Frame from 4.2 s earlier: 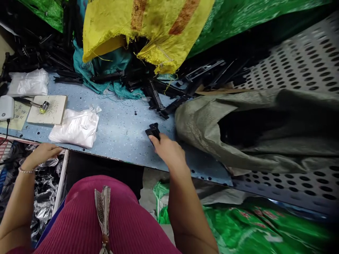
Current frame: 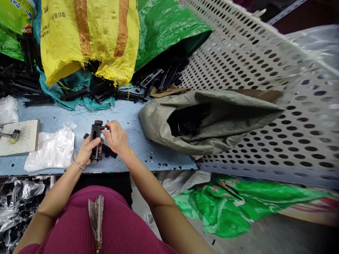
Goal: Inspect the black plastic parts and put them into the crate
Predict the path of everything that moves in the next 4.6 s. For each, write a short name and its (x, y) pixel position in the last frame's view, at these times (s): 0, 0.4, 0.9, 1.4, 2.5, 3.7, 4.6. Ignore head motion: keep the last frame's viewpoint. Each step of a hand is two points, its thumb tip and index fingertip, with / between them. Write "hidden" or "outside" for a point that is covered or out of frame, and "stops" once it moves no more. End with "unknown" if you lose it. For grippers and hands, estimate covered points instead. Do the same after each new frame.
black plastic part: (96, 140) (86, 138) (91, 153) (118, 156) stops
black plastic part: (109, 151) (109, 151) (104, 139) (90, 143) (107, 150) stops
black plastic part: hidden hidden hidden hidden (89, 133) (103, 144) (103, 144)
black plastic part: hidden hidden hidden hidden hidden (125, 100) (80, 141)
left hand: (100, 136)/(99, 135) (86, 130)/(91, 129) (91, 146)/(87, 135) (94, 139)/(94, 139) (90, 134)/(87, 121) (88, 146)/(85, 137) (79, 132)/(82, 131)
right hand: (103, 129)/(103, 130) (88, 156)/(91, 156) (106, 137)/(101, 141) (100, 137)/(101, 146) (96, 117)/(91, 110) (125, 98)/(124, 101) (82, 159)/(86, 159)

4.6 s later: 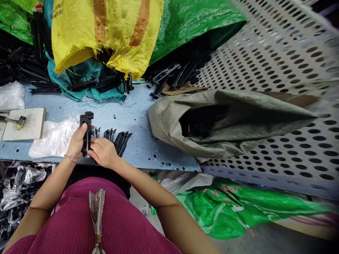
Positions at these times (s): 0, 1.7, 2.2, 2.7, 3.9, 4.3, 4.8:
black plastic part: (86, 132) (91, 142) stops
black plastic part: hidden (80, 131) (85, 141) (85, 145) (83, 136) (74, 126) (74, 126)
left hand: (85, 123)/(87, 122) (83, 126)/(79, 119) (80, 133)/(82, 130) (82, 145)/(63, 131) (66, 141)/(63, 143) (65, 144)/(56, 144) (51, 144)/(58, 143)
right hand: (86, 151)/(90, 151) (89, 148)/(94, 151) (96, 152)/(96, 143) (92, 156)/(94, 145) (88, 149)/(87, 145) (79, 131)/(76, 135) (78, 132)/(76, 134)

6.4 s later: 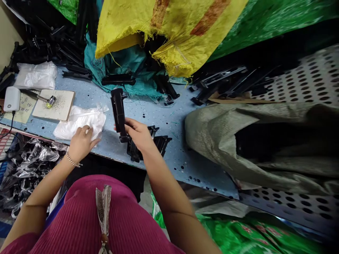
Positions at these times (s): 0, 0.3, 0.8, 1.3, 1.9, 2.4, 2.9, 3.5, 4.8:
black plastic part: (151, 133) (151, 133) (151, 133) (151, 133) (151, 133) (151, 133) (151, 133) (151, 133) (124, 128)
black plastic part: (135, 150) (135, 150) (135, 150) (135, 150) (130, 143) (123, 126) (111, 130) (99, 134) hidden
black plastic part: (119, 114) (116, 115) (106, 128) (97, 137) hidden hidden hidden hidden hidden
small clear plastic bag: hidden hidden hidden hidden hidden hidden (89, 128) (96, 131) hidden
left hand: (90, 135)/(89, 135) (90, 127)/(84, 129) (85, 129)/(86, 120) (95, 160)/(110, 147) (37, 152)/(37, 148) (90, 140)/(91, 137) (85, 125)/(85, 125) (96, 160)/(112, 151) (96, 134)/(95, 134)
right hand: (121, 125)/(118, 121) (112, 126)/(108, 127) (105, 138)/(102, 141) (98, 145)/(97, 150) (134, 133)/(123, 132) (129, 134)/(123, 127) (110, 144)/(107, 146) (100, 148)/(99, 152) (131, 131)/(128, 128)

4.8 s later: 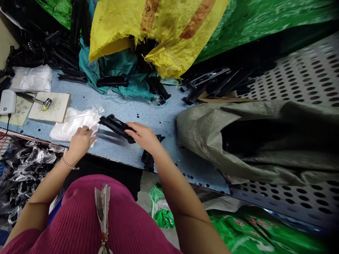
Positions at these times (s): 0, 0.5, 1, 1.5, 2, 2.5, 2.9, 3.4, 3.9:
black plastic part: (150, 157) (150, 157) (150, 157) (150, 157) (150, 157) (150, 157) (137, 147) (111, 118) (98, 118)
black plastic part: (118, 128) (106, 116) (102, 115) (92, 138) (61, 159) hidden hidden hidden hidden
small clear plastic bag: hidden (88, 132) (87, 133) (82, 129) (60, 155) hidden hidden hidden hidden
left hand: (92, 135)/(92, 135) (89, 130)/(80, 128) (86, 130)/(81, 128) (75, 128)/(81, 116) (67, 166)/(73, 159) (66, 162)/(64, 159) (93, 135)/(91, 134) (88, 130)/(83, 130) (81, 129)/(82, 128)
right hand: (126, 131)/(123, 128) (106, 126)/(101, 129) (101, 123)/(97, 126) (94, 143)/(90, 148) (89, 167)/(81, 159) (119, 151)/(111, 147) (147, 141)/(140, 139) (107, 127)/(99, 130) (97, 125)/(93, 128)

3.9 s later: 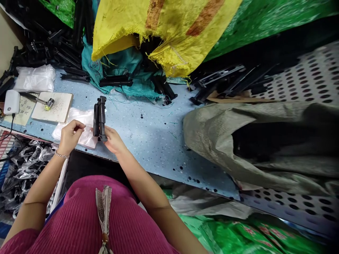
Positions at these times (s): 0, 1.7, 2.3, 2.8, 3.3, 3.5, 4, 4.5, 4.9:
black plastic part: (116, 81) (116, 81) (107, 93) (125, 114) (125, 139) (127, 141) (143, 140) stops
black plastic part: (165, 88) (165, 88) (165, 88) (165, 88) (164, 77) (165, 84) (125, 124) (111, 118) (120, 138)
right hand: (99, 125)/(95, 129) (103, 126)/(99, 125) (110, 107)/(110, 103) (128, 109)/(126, 116) (157, 86)/(156, 86) (170, 85)/(173, 82) (138, 106)/(136, 111) (122, 123)/(120, 129) (147, 61)/(152, 55)

